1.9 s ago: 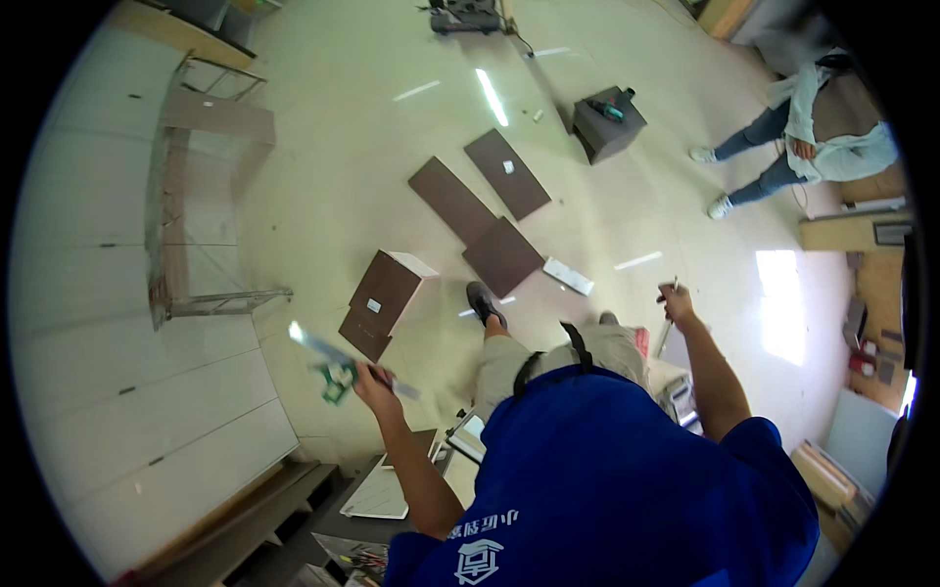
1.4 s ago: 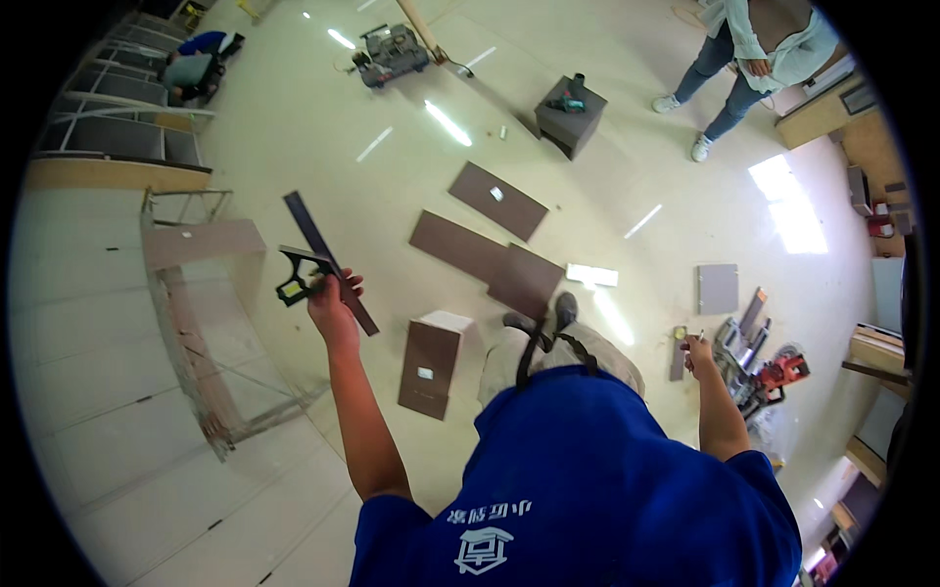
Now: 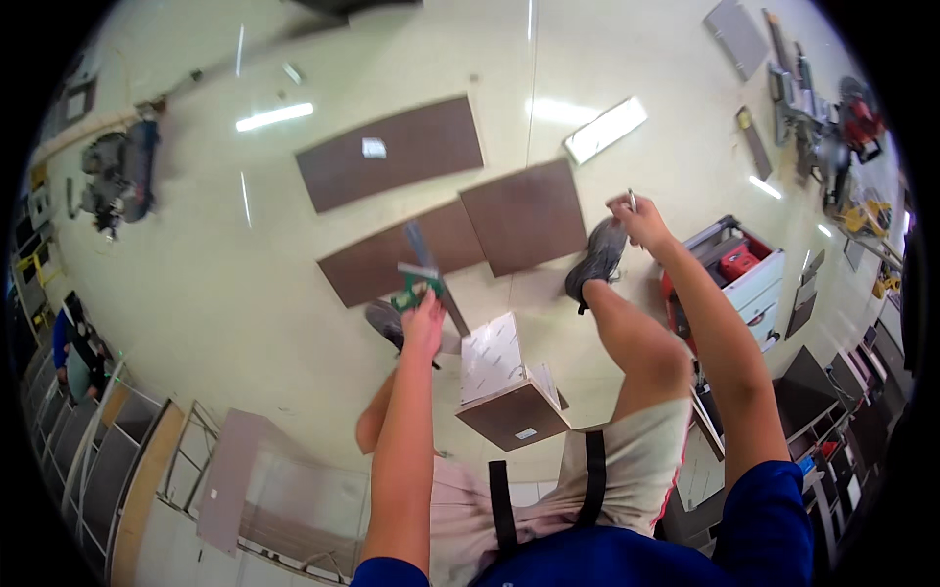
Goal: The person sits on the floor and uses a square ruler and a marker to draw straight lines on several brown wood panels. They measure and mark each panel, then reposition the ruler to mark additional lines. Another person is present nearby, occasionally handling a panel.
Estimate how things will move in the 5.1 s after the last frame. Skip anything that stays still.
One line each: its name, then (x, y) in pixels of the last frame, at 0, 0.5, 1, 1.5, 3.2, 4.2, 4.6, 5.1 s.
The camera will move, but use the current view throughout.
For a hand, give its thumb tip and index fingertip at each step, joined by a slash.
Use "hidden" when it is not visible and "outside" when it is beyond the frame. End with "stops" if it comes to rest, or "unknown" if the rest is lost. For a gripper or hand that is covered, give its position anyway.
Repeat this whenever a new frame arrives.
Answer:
combination square with green head: (429, 279) (468, 247) (489, 292) (495, 273) (504, 271) (497, 267) stops
marker pen: (632, 200) (559, 203) (521, 282) (511, 259) (521, 263) (508, 257) (501, 249) (496, 249)
left hand: (429, 290)/(426, 286) (467, 255)/(466, 251) (481, 291)/(477, 276) (473, 292)/(475, 281) (503, 292)/(503, 291) (498, 304)/(499, 303) (497, 292)/(497, 291) (503, 289)/(503, 290)
right hand: (613, 208)/(610, 211) (551, 215)/(548, 211) (501, 277)/(500, 286) (496, 272)/(499, 265) (503, 267)/(507, 274) (495, 266)/(504, 270) (494, 260)/(501, 255) (496, 263)/(505, 252)

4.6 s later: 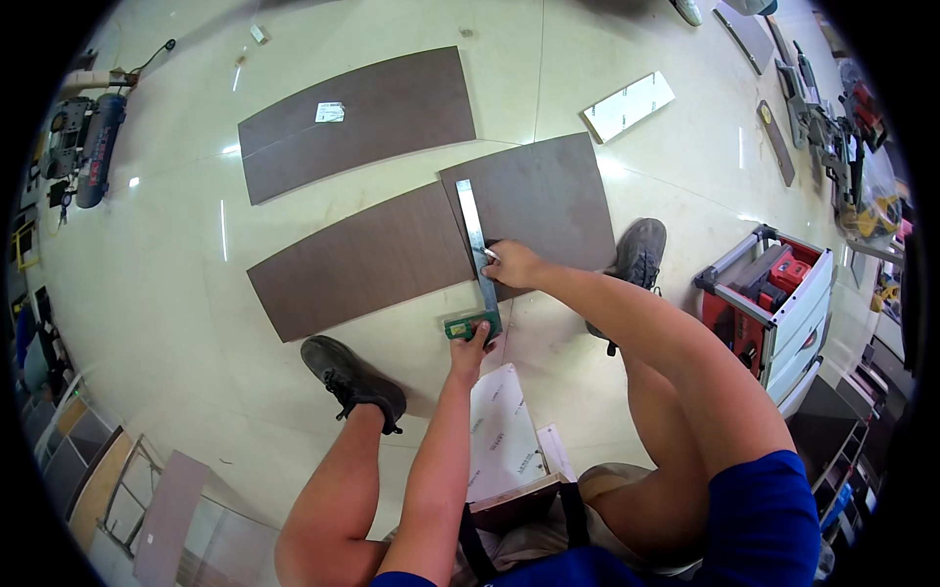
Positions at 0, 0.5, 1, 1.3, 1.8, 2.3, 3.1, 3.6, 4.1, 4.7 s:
combination square with green head: (482, 276) (483, 276) (482, 277) (482, 277) (482, 270) (463, 261) stops
marker pen: (491, 255) (484, 254) (485, 253) (485, 255) (485, 247) (456, 235) stops
left hand: (485, 323)/(485, 322) (494, 319)/(494, 321) (491, 321)/(492, 322) (486, 322)/(486, 323) (484, 321)/(487, 323) (472, 313)/(474, 313) stops
right hand: (481, 271)/(491, 265) (484, 274)/(497, 259) (481, 273)/(497, 261) (480, 275)/(495, 264) (478, 266)/(494, 257) (460, 255)/(473, 248) stops

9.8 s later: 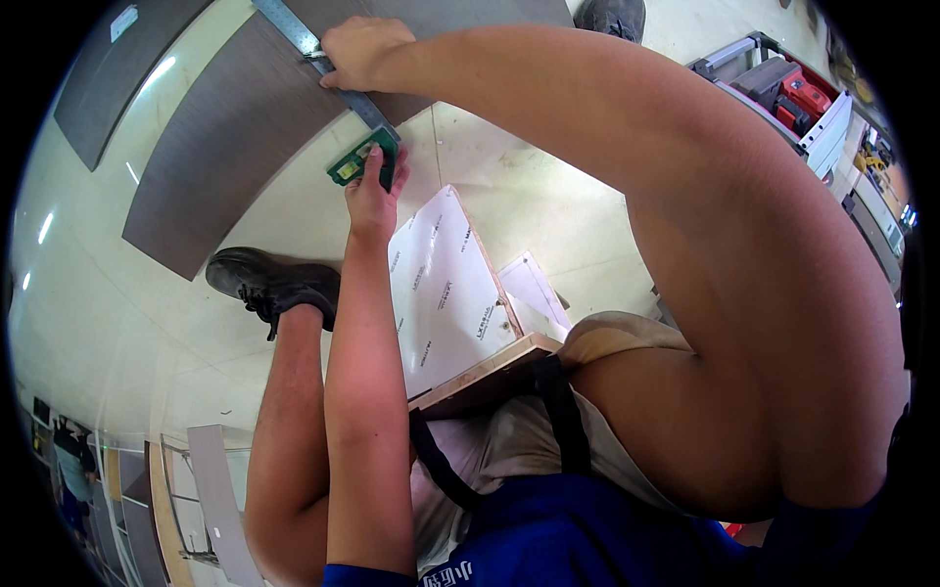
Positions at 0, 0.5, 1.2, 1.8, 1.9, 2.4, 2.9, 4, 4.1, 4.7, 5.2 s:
combination square with green head: (339, 84) (338, 84) (339, 84) (338, 85) (339, 87) (318, 73) (279, 64) hidden hidden hidden hidden
marker pen: (314, 54) (314, 53) (316, 53) (314, 53) (315, 54) (293, 44) (282, 19) hidden hidden hidden hidden
left hand: (376, 151)/(381, 147) (375, 148)/(380, 144) (377, 148)/(380, 146) (375, 147)/(381, 145) (376, 148)/(382, 146) (360, 138)/(363, 133) (328, 165)/(328, 156) unknown
right hand: (324, 85)/(343, 63) (324, 83)/(341, 59) (327, 84)/(341, 63) (331, 77)/(343, 60) (332, 78)/(344, 61) (307, 77)/(322, 57) (249, 58)/(282, 44) unknown

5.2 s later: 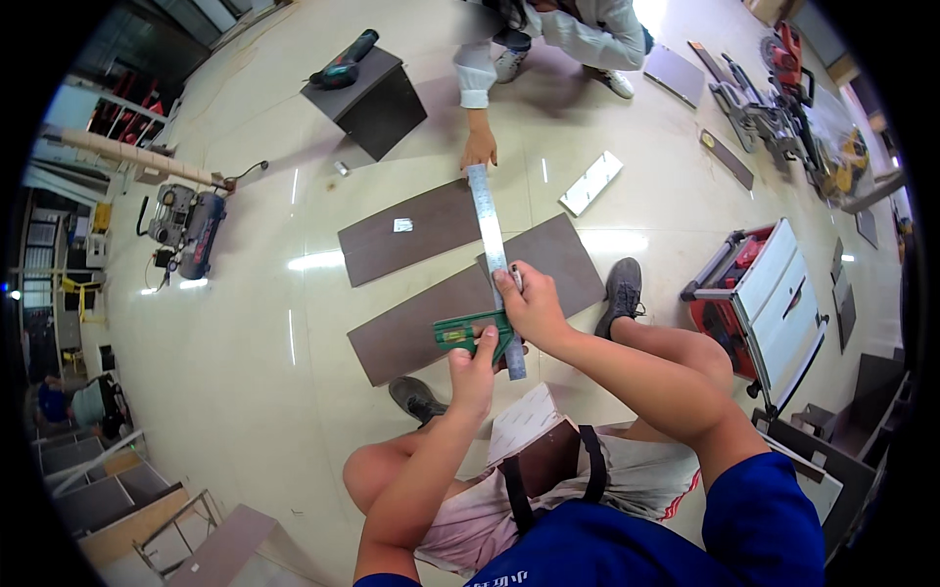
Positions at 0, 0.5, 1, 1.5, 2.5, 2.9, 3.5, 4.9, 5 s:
combination square with green head: (496, 285) (526, 287) (523, 285) (521, 289) (546, 302) (447, 286) (490, 289) (392, 426) (394, 426)
marker pen: (517, 279) (532, 289) (526, 286) (525, 294) (562, 302) (512, 335) (539, 318) (515, 367) (515, 368)
left hand: (490, 327)/(500, 328) (504, 338)/(503, 338) (500, 338)/(501, 336) (500, 339)/(502, 333) (534, 346)/(535, 343) (441, 325)/(453, 319) (485, 321)/(484, 323) (402, 442)/(410, 441) (403, 442)/(410, 442)
right hand: (498, 272)/(509, 290) (518, 287)/(525, 295) (510, 282)/(517, 290) (509, 292)/(515, 297) (539, 300)/(547, 313) (495, 346)/(492, 341) (524, 334)/(525, 334) (507, 380)/(507, 375) (506, 382)/(506, 376)

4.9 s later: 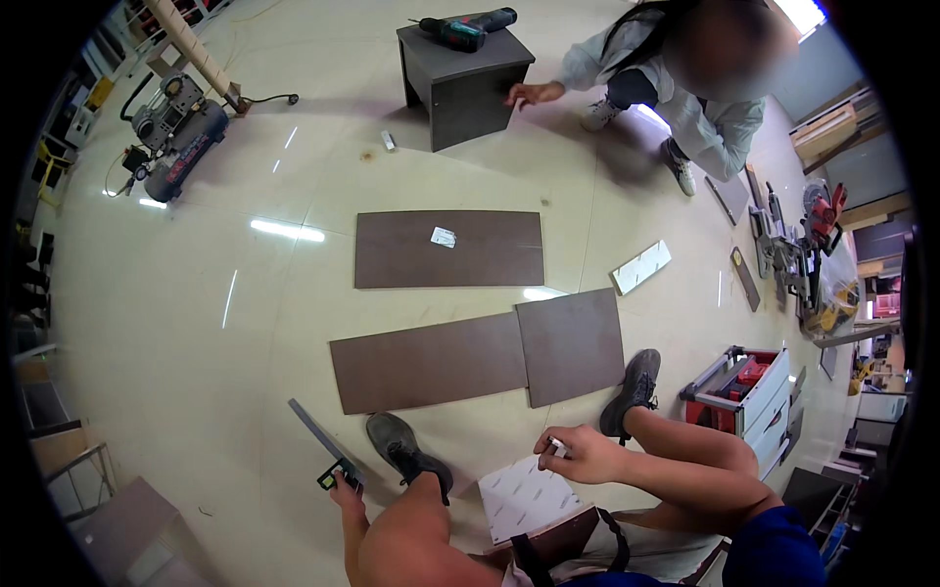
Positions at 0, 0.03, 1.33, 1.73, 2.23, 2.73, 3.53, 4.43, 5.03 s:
marker pen: (558, 446) (557, 447) (556, 432) (578, 408) (613, 460) (659, 535) (633, 473) (602, 472) (593, 434)
long plain brown wood panel: (429, 364) (429, 364) (415, 363) (427, 356) (716, 324) (851, 409) (496, 352) (370, 410) (370, 410)
left hand: (334, 468)/(343, 469) (336, 468)/(343, 470) (354, 377)/(327, 366) (343, 361)/(324, 362) (396, 374)/(392, 357) (600, 397)/(584, 363) (354, 357)/(333, 363) (321, 465)/(309, 467) (344, 458)/(339, 460)
right hand: (546, 460)/(542, 451) (544, 462)/(541, 453) (543, 444)/(543, 437) (562, 421)/(561, 415) (618, 508)/(603, 489) (670, 538)/(653, 526) (633, 481)/(623, 466) (581, 486)/(569, 469) (568, 439)/(566, 442)

